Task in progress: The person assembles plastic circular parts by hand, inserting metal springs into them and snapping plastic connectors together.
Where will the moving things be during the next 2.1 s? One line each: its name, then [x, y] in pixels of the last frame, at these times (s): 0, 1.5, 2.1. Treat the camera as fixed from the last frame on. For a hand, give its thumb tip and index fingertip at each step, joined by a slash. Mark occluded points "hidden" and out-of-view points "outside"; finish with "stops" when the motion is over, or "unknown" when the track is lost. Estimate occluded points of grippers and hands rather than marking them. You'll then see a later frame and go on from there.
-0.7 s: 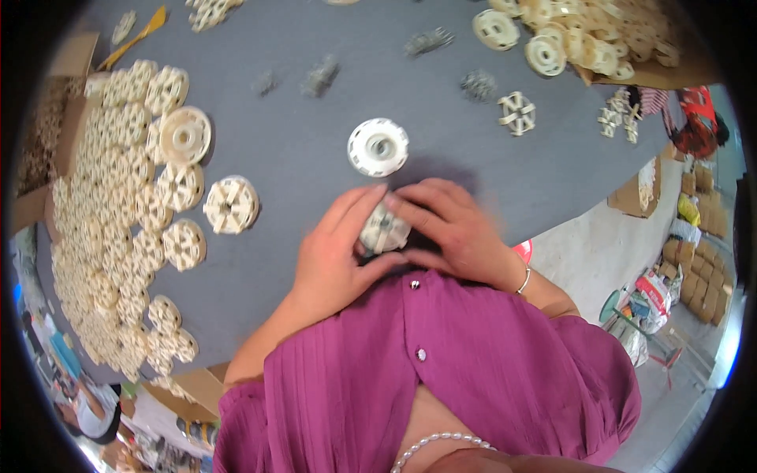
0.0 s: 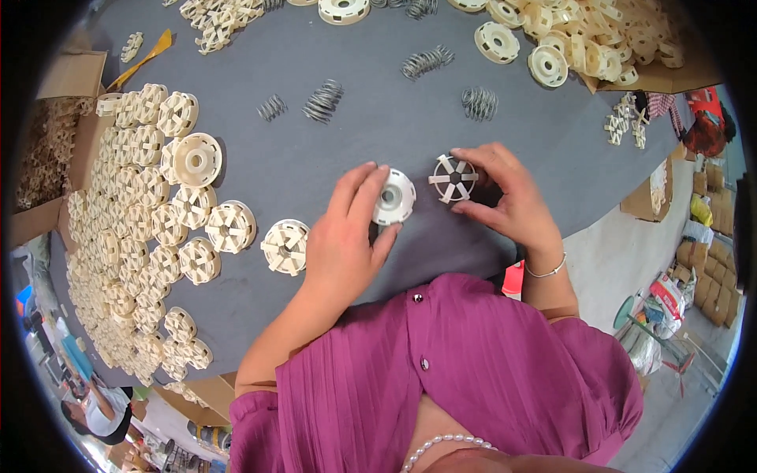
white round plastic disc base: [389, 196] [315, 252] hidden
white six-spoke plastic connector: [453, 179] [294, 264] hidden
left hand: [391, 222]/[382, 164] [317, 284]/[310, 275] [278, 299]/[265, 299]
right hand: [461, 209]/[455, 152] [334, 275]/[294, 230] [276, 284]/[230, 280]

